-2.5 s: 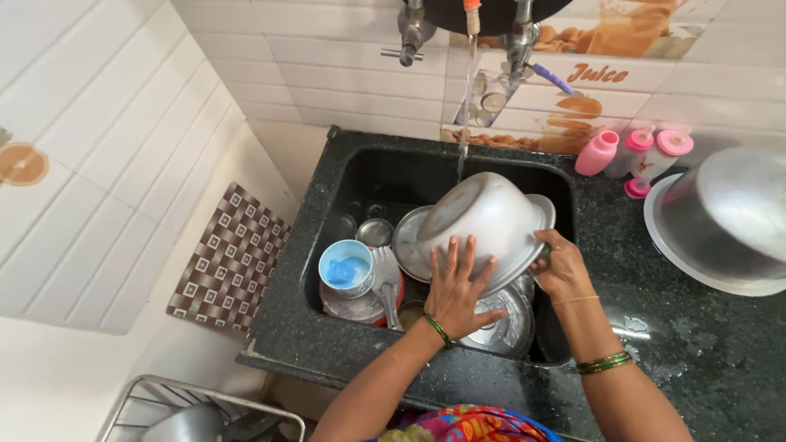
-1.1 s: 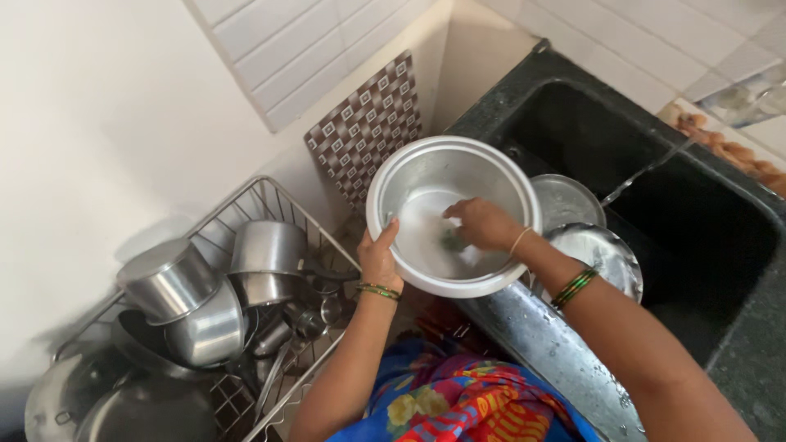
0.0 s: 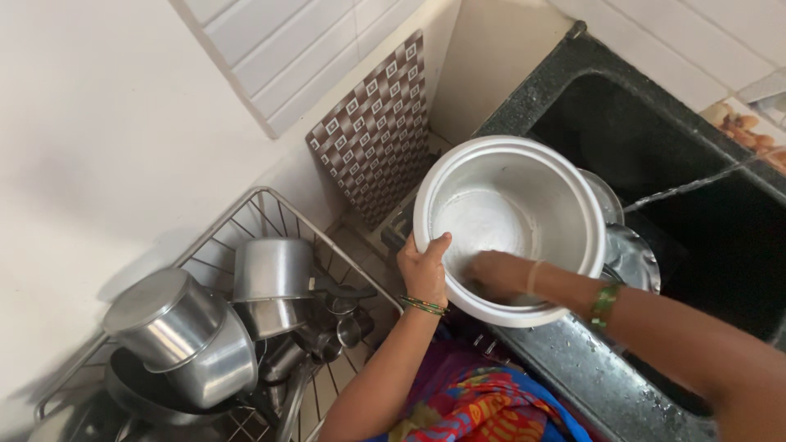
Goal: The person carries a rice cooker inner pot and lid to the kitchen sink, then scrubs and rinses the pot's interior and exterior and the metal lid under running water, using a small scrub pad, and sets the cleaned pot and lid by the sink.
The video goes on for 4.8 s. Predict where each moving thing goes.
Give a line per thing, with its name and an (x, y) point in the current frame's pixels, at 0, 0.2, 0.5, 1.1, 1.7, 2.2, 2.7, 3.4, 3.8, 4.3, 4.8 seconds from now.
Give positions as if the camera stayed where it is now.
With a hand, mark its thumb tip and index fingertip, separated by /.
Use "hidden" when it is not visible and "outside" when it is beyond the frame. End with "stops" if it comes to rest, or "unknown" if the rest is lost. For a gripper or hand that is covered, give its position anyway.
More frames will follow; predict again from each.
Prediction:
silver rice cooker inner pot: (508, 230) (514, 228) (509, 229) (517, 229) (497, 230) (512, 240) (508, 234) (514, 244) (507, 244) (548, 274) (565, 289)
small green scrub pad: (470, 277) (443, 228) (468, 241) (477, 263) (465, 282) (490, 180) (462, 217) (460, 196) (497, 288) (507, 254) (519, 217)
left hand: (446, 237)/(440, 223) (446, 246)/(442, 230) (442, 244)/(438, 222) (438, 248)/(425, 235) (426, 246)/(411, 234) (442, 260)/(429, 234) (442, 258)/(430, 234) (444, 260)/(436, 234) (437, 259)/(427, 233) (500, 279)/(508, 227) (509, 282)/(523, 226)
right hand: (483, 288)/(467, 283) (459, 225)/(450, 215) (473, 248)/(462, 233) (482, 263)/(481, 256) (479, 288)/(477, 282) (484, 219)/(485, 216) (475, 225)/(456, 211) (467, 214)/(466, 207) (509, 295)/(518, 296) (471, 308)/(459, 290) (521, 265)/(518, 231)

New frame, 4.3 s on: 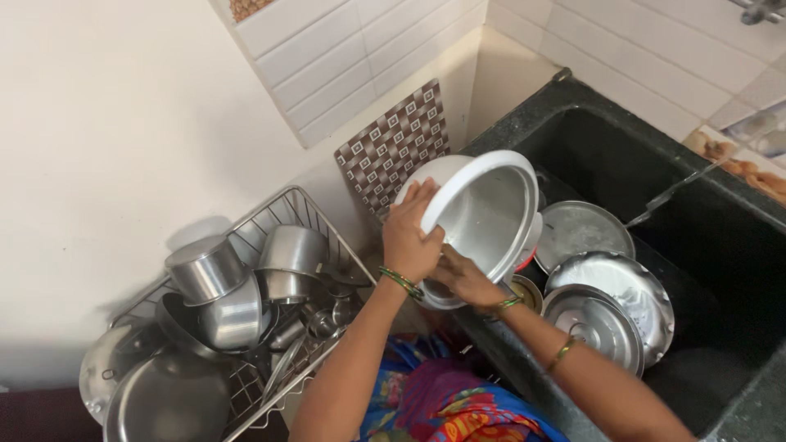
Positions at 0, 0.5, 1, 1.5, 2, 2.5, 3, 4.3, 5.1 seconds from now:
silver rice cooker inner pot: (472, 226) (487, 239) (483, 237) (493, 225) (478, 231) (465, 238) (470, 237) (471, 234) (465, 232)
small green scrub pad: (478, 239) (485, 205) (460, 257) (452, 252) (445, 246) (442, 261) hidden hidden hidden
left hand: (435, 229)/(439, 188) (442, 232)/(449, 187) (435, 227)/(444, 183) (439, 227)/(449, 185) (432, 282)/(390, 235) (457, 216)/(454, 174) (462, 211)/(460, 174) (427, 268)/(403, 230) (454, 212)/(458, 184)
right hand: (435, 273)/(430, 262) (488, 247)/(485, 218) (450, 284)/(450, 253) (427, 265)/(417, 260) (441, 277)/(440, 251) (434, 285)/(433, 262) (408, 268)/(392, 266) (419, 278)/(406, 259) (408, 271)/(408, 240)

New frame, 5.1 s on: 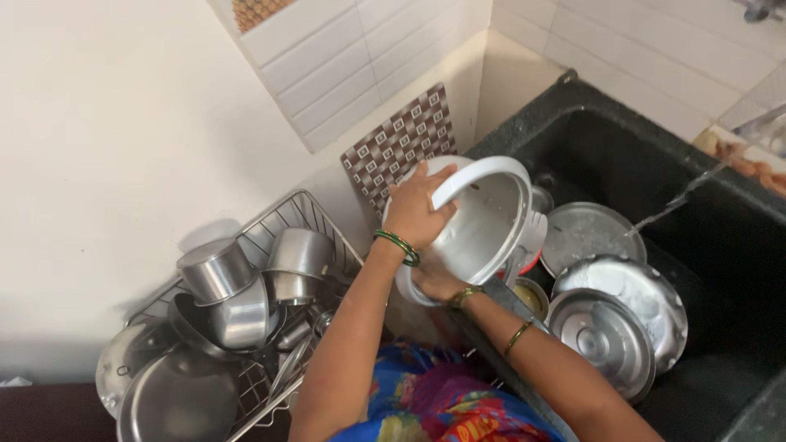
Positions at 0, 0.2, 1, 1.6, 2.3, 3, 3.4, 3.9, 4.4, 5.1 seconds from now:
small green scrub pad: hidden hidden hidden hidden hidden (458, 226) (444, 237) (438, 257) stops
left hand: (453, 208)/(457, 181) (453, 206)/(456, 172) (450, 205)/(452, 169) (441, 249)/(423, 213) (463, 205)/(460, 167) (460, 208)/(456, 169) (439, 259)/(417, 213) (439, 223)/(435, 179) (457, 213)/(456, 173) (459, 212)/(456, 173)
right hand: (409, 269)/(410, 238) (408, 256)/(395, 256) (415, 272)/(410, 252) (416, 265)/(407, 260) (418, 276)/(422, 238) (443, 259)/(449, 226) (433, 272)/(438, 246) (428, 286)/(426, 259) (398, 279)/(399, 261) (423, 272)/(425, 256)

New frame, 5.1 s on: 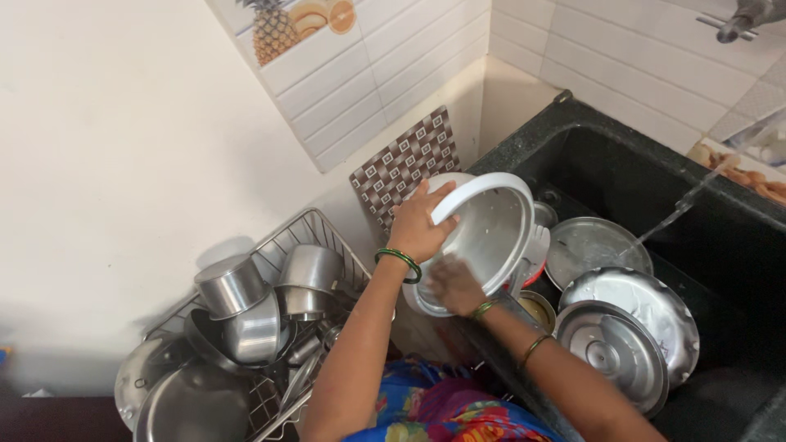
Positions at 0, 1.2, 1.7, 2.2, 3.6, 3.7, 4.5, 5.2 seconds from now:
silver rice cooker inner pot: (468, 241) (491, 264) (482, 258) (498, 262) (489, 260) (498, 261) (492, 263) (504, 262)
left hand: (457, 223)/(454, 187) (477, 245)/(480, 200) (458, 250)/(467, 200) (480, 253)/(474, 211) (465, 258)/(460, 210) (470, 258)/(463, 212) (469, 260)/(471, 211) (483, 262)/(482, 213)
right hand: (426, 284)/(428, 268) (483, 197)/(487, 210) (546, 179)/(550, 205) (459, 212)/(480, 221) (551, 177)/(558, 203) (551, 170)/(559, 195) (564, 193)/(561, 215) (527, 179)/(532, 189)

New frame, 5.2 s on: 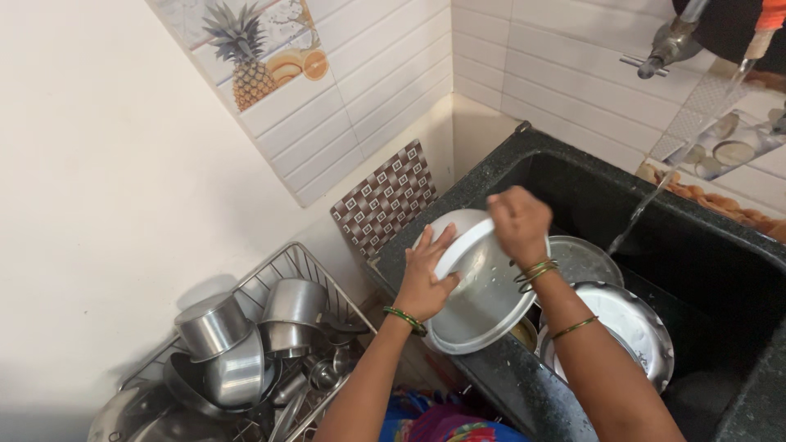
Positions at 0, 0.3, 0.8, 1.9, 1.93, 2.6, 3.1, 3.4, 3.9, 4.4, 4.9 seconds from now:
silver rice cooker inner pot: (479, 279) (475, 272) (477, 277) (472, 278) (471, 277) (476, 287) (471, 284) (475, 294) (476, 285) (475, 274) (481, 278)
left hand: (460, 279)/(456, 233) (455, 277)/(448, 235) (462, 272)/(460, 229) (453, 277)/(453, 230) (452, 277)/(449, 228) (453, 279)/(458, 228) (441, 273)/(444, 225) (456, 270)/(468, 229) (453, 272)/(452, 226) (449, 269)/(457, 216) (459, 275)/(460, 237)
right hand: (494, 199)/(500, 209) (541, 206)/(537, 223) (447, 223)/(464, 230) (509, 190)/(515, 211) (514, 193)/(519, 213) (453, 246)/(475, 235) (498, 225)/(511, 210) (461, 254)/(471, 223) (510, 221)/(523, 216) (478, 229)/(495, 204) (500, 225)/(517, 208)

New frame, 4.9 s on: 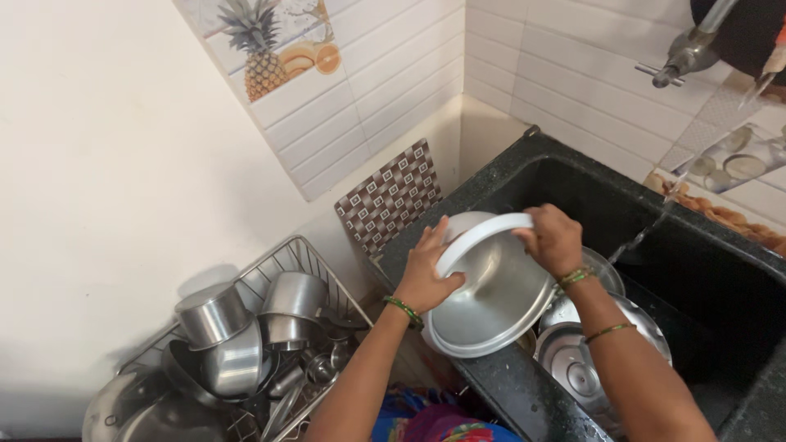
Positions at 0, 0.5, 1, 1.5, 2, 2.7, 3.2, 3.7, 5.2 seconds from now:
left hand: (465, 278)/(467, 241) (457, 273)/(463, 221) (466, 280)/(472, 238) (453, 272)/(453, 221) (468, 274)/(476, 237) (475, 282)/(474, 241) (455, 268)/(455, 222) (459, 264)/(450, 229) (466, 255)/(467, 228)
right hand: (507, 230)/(525, 214) (503, 224)/(518, 214) (499, 237)/(517, 217) (525, 222)/(531, 229) (486, 249)/(506, 224) (541, 231)/(551, 230) (491, 226)/(507, 209) (493, 265)/(511, 268) (497, 306)/(487, 279)

